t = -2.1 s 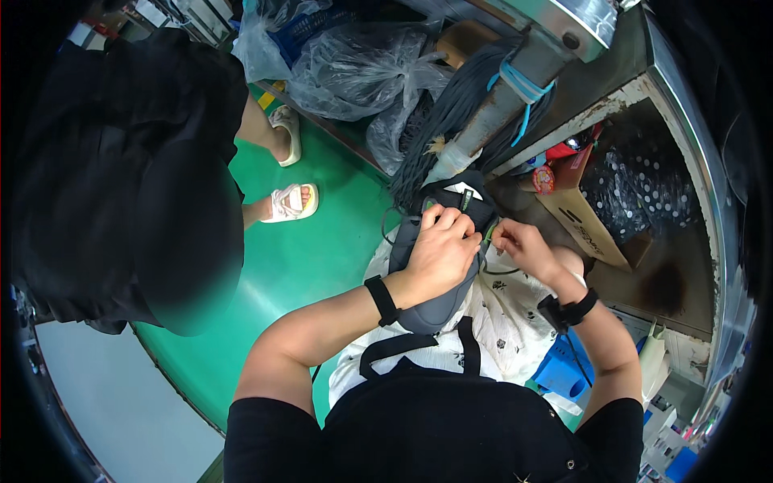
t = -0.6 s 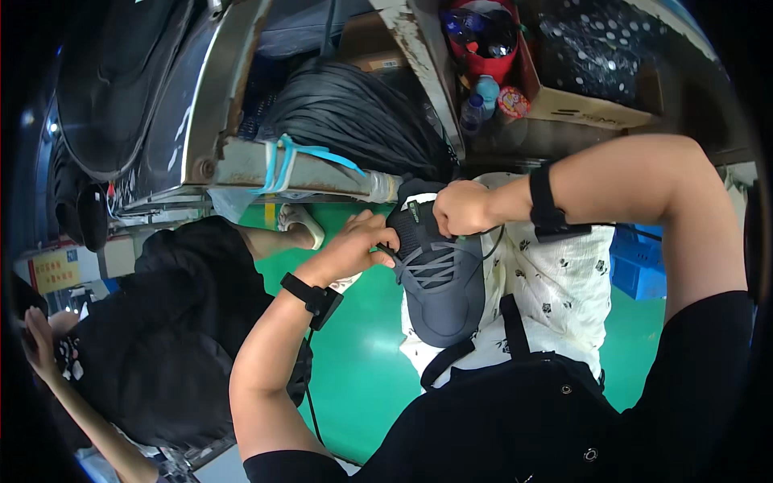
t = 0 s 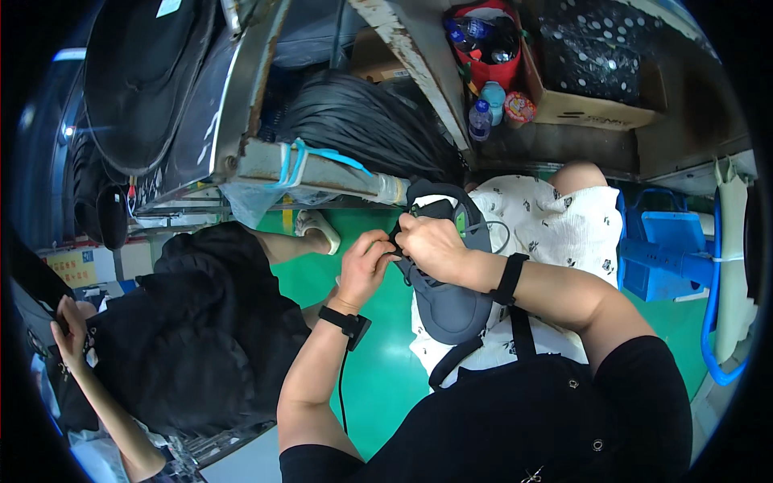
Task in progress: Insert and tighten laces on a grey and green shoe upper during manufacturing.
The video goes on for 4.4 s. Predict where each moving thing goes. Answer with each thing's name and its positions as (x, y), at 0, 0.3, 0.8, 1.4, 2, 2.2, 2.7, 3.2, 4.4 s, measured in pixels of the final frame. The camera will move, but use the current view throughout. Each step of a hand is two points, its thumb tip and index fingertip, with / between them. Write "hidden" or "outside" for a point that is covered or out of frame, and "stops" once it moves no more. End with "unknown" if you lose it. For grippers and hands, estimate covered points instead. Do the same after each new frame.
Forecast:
grey and green shoe upper: (447, 266) (445, 263) (438, 262) (444, 262) (441, 267) (436, 266) (447, 256) (459, 212) (118, 464)
grey shoelace: (428, 273) (433, 269) (425, 252) (443, 251) (445, 257) (442, 255) (444, 253) hidden hidden
left hand: (394, 257)/(389, 248) (402, 257)/(398, 244) (473, 253)/(476, 238) (389, 243)/(389, 242) (398, 252)/(394, 256) (398, 245)/(392, 250) (400, 250)/(394, 237) (391, 242)/(385, 230) (269, 470)/(197, 402)
right hand: (411, 248)/(408, 246) (418, 246)/(419, 243) (472, 197)/(470, 203) (482, 212)/(484, 214) (476, 215)/(478, 210) (475, 211)/(465, 202) (445, 227)/(450, 214) (398, 236)/(403, 229) (501, 206)/(485, 169)

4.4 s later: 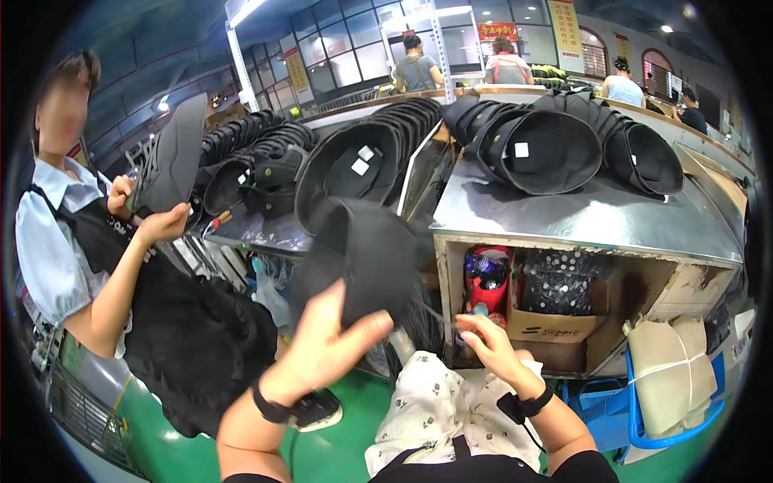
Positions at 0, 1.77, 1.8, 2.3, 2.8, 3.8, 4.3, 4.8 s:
grey and green shoe upper: (360, 268) (370, 183) stops
blue chair with foam cushion: (662, 386) (631, 469) (630, 475) hidden hidden hidden hidden hidden
grey and green shoe upper: (551, 152) (551, 152) (551, 152) (551, 152) (551, 152) (539, 150) (562, 158) (505, 351)
left hand: (387, 320)/(389, 286) (551, 474)/(591, 463) (547, 482)/(589, 473) outside (568, 460)/(589, 454) (438, 375)/(447, 363) (425, 396)/(435, 386) (429, 383)/(414, 328)

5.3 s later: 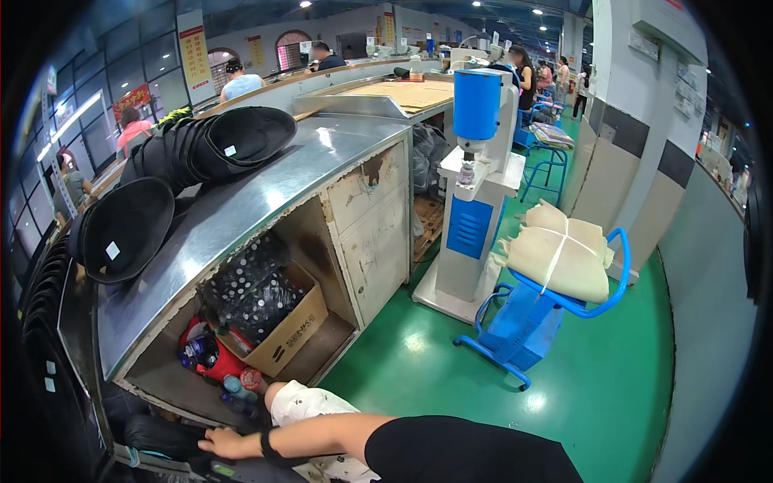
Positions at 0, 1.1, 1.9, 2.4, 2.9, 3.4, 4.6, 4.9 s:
grey and green shoe upper: (236, 467) outside outside stops
grey shoelace: hidden (169, 417) (147, 420) outside outside outside outside outside
left hand: outside (241, 481)/outside outside unknown
right hand: (201, 449)/(207, 439) (173, 419)/(164, 411) (160, 415)/(158, 413) (269, 378)/(261, 375) (347, 229)/(342, 232) (380, 190)/(377, 193) (238, 407)/(245, 417) (274, 402)/(271, 406)

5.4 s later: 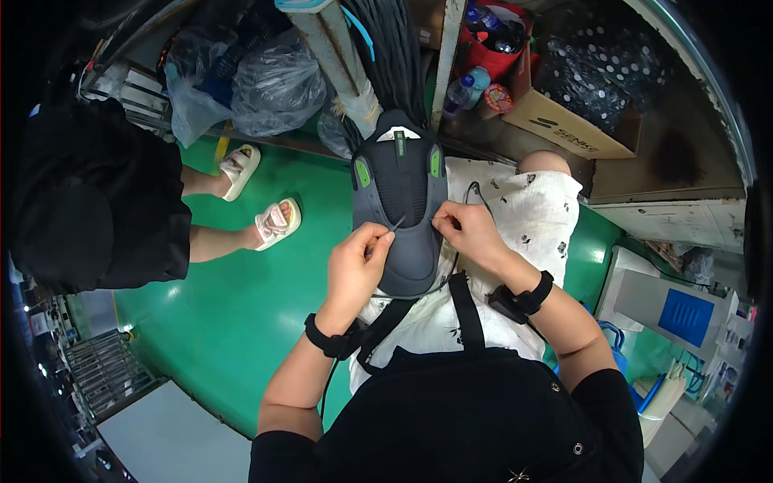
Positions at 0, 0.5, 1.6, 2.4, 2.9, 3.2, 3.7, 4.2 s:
grey and green shoe upper: (401, 205) (399, 208) (397, 206) (401, 207) (406, 202) (391, 203) (394, 194) (387, 190)
grey shoelace: (444, 280) (435, 289) (409, 294) (405, 290) (403, 282) (429, 239) (404, 210) (384, 205)
left hand: (392, 235)/(389, 235) (376, 234)/(372, 235) (380, 221)/(371, 212) (386, 210)/(381, 209) (390, 207)/(386, 207) (377, 211)/(370, 214) (373, 203)/(372, 204) (364, 192)/(358, 195)
right hand: (438, 223)/(440, 222) (439, 227)/(437, 221) (435, 222)/(437, 208) (432, 201)/(431, 201) (430, 191)/(430, 191) (411, 179)/(412, 183) (397, 194)/(393, 196) (387, 190)/(381, 199)

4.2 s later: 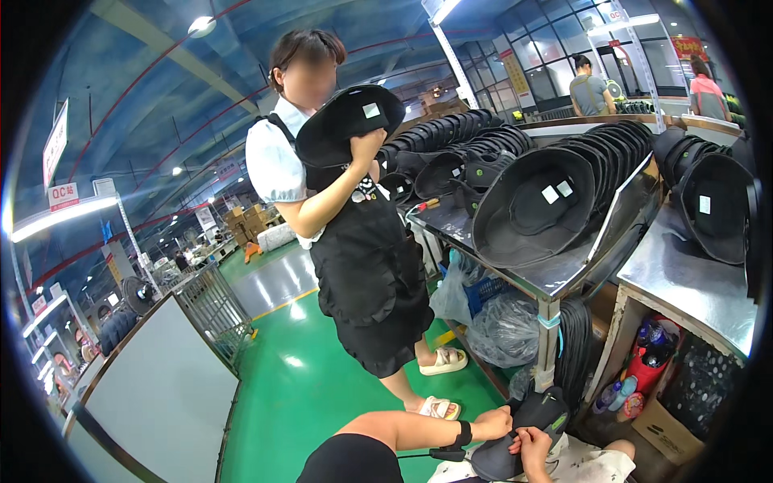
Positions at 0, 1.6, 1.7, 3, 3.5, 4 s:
grey and green shoe upper: (522, 432) (532, 422) (535, 420) (521, 438) stops
grey shoelace: (513, 440) hidden hidden hidden hidden (509, 415)
left hand: (509, 426)/(505, 426) (516, 428)/(516, 426) (518, 426)/(520, 418) outside/(516, 482) (509, 461)/(529, 438) (423, 372)/(434, 368)

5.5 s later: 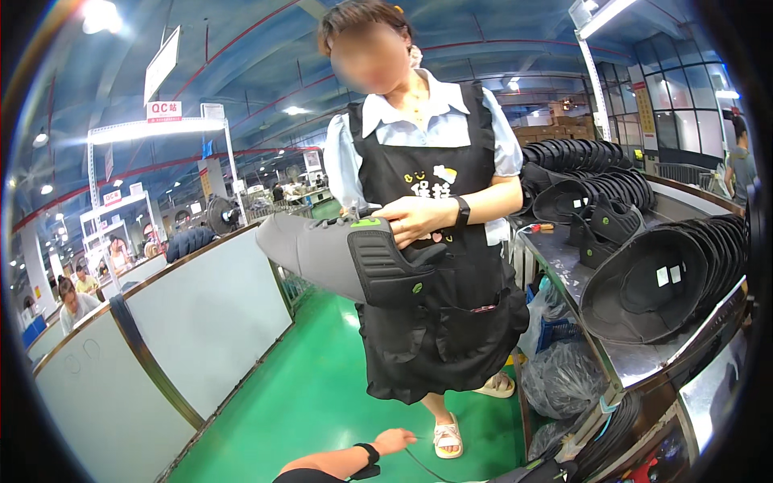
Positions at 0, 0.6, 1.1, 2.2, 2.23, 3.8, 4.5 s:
left hand: (412, 441)/(412, 438) (512, 481)/(511, 479) outside outside stops

